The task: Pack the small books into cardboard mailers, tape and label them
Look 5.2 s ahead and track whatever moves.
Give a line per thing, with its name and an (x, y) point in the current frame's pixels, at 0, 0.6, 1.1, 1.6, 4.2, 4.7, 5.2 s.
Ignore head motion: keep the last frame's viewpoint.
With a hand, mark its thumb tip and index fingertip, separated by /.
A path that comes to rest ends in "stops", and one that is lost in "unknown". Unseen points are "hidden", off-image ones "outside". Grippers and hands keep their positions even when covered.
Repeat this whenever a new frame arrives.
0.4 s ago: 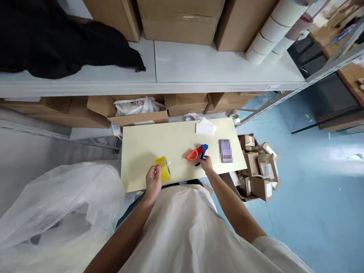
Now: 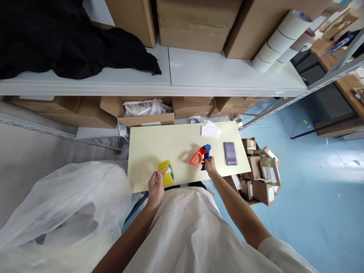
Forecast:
yellow tape roll: (167, 173) (172, 169) (186, 168) (202, 172) (194, 176) (195, 177) (198, 176)
blue and orange tape dispenser: (201, 155) (199, 160) (211, 156) (211, 160) (206, 161) (204, 161) (202, 162)
left hand: (160, 173)/(164, 176) (172, 172)/(175, 174) (190, 172)/(179, 162) (208, 176)/(196, 166) (196, 170)/(186, 153) (196, 168)/(192, 162) (198, 174)/(196, 163)
right hand: (205, 160)/(207, 158) (198, 171)/(205, 164) (210, 165)/(214, 159) (216, 167)/(213, 161) (213, 158)/(211, 167) unknown

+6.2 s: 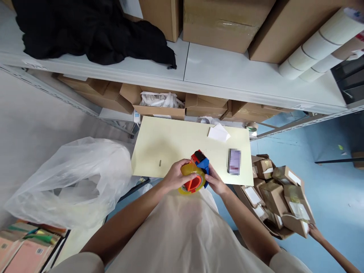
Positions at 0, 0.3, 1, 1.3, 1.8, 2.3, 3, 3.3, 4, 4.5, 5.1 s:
yellow tape roll: (192, 179) (189, 174) (184, 172) (185, 171) (186, 168) (185, 169) (188, 170) (188, 172) (196, 169) (204, 165) (267, 86)
blue and orange tape dispenser: (198, 166) (202, 171) (195, 169) (193, 166) (195, 161) (196, 163) (198, 164) (202, 167) (200, 153) (214, 153) (255, 67)
left hand: (198, 175)/(196, 166) (193, 180)/(194, 166) (183, 178)/(188, 167) (184, 176)/(186, 165) (186, 173)/(184, 163) (184, 173)/(186, 163) (183, 176)/(188, 165) (188, 178)/(194, 165) (200, 160)/(200, 155) (198, 144)/(210, 149) (196, 160)/(192, 158)
right hand: (206, 174)/(202, 158) (203, 173)/(193, 165) (193, 181)/(193, 172) (194, 169)/(196, 175) (202, 171)/(207, 176) (207, 164)/(214, 170) (210, 161)/(214, 166) (211, 163)/(212, 167) (219, 168)/(209, 154) (230, 173)/(217, 169) (262, 85)/(266, 71)

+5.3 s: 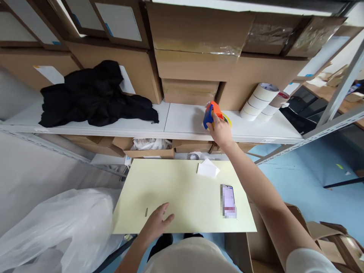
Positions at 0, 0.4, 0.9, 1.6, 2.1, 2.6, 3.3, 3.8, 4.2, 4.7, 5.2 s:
yellow tape roll: (224, 121) (218, 121) (215, 124) stops
small pink picture book: outside outside outside outside outside outside outside outside outside (159, 232) (172, 213)
left hand: (173, 213)/(170, 204) (160, 200)/(161, 189) (157, 207)/(160, 195) (126, 253)/(126, 239) outside outside outside outside outside outside/(138, 261) (151, 236)/(151, 230)
right hand: (209, 124)/(212, 115) (203, 128)/(207, 115) (207, 193)/(207, 180) (165, 215)/(161, 215) outside outside outside outside outside (165, 222)/(168, 212) (185, 202)/(183, 195)

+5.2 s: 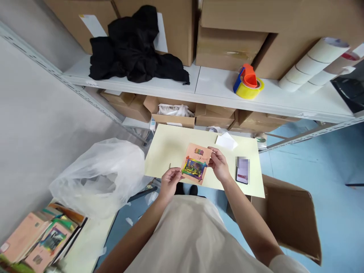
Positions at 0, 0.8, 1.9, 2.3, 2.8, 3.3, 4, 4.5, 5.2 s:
small pink picture book: (196, 164) (190, 153) (193, 164) (187, 156) (181, 156) (180, 154) (171, 148) (166, 137) (165, 134)
left hand: (182, 173)/(180, 171) (170, 156)/(175, 157) (179, 171)/(182, 170) (169, 161)/(177, 164) (170, 162)/(173, 160) (168, 164)/(170, 155) (161, 158)/(163, 151) (157, 144)/(160, 139) (157, 141)/(160, 138)
right hand: (211, 155)/(208, 150) (200, 144)/(202, 145) (198, 159)/(202, 141) (196, 151)/(198, 147) (192, 151)/(192, 145) (187, 165)/(189, 155) (178, 154)/(178, 148) (171, 141)/(171, 140) (169, 141)/(168, 137)

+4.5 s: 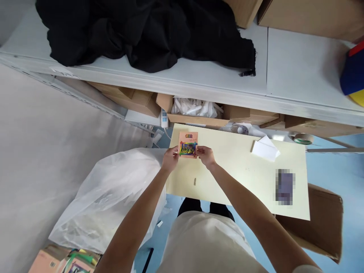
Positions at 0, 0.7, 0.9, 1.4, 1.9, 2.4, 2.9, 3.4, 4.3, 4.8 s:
small pink picture book: (188, 145) (184, 137) stops
left hand: (177, 155)/(180, 146) (174, 147)/(177, 141) (175, 147)/(176, 141) (177, 149)/(177, 142) (178, 150)/(177, 143) (188, 177)/(186, 167) (193, 207)/(189, 191) (188, 264)/(178, 241) (112, 270)/(112, 251) (123, 251)/(123, 234)
right hand: (196, 151)/(194, 148) (191, 146)/(188, 141) (190, 147)/(188, 140) (187, 148)/(185, 142) unknown

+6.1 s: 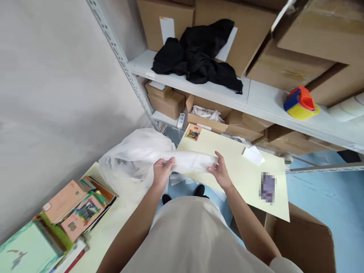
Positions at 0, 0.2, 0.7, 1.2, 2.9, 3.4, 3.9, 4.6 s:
yellow tape roll: (303, 110) (303, 110) (303, 110) (303, 110) (303, 110) (306, 112) (261, 176) (251, 178)
blue and orange tape dispenser: (299, 99) (299, 99) (299, 99) (299, 99) (299, 99) (305, 101) (259, 167) (250, 170)
white translucent wrapping sheet: (189, 162) (209, 158) (216, 160) (212, 157) (223, 160) stops
left hand: (175, 158)/(172, 161) (194, 155)/(189, 162) (205, 154)/(199, 161) (199, 159)/(192, 162) (288, 118)/(282, 109) (304, 111)/(293, 105) (258, 180)/(253, 171) (232, 185)/(228, 178)
right hand: (208, 167)/(213, 154) (219, 171)/(220, 157) (218, 174)/(221, 169) (228, 162)/(225, 165) (317, 113)/(323, 113) (314, 113)/(318, 113) (262, 180)/(267, 174) (254, 186)/(262, 184)

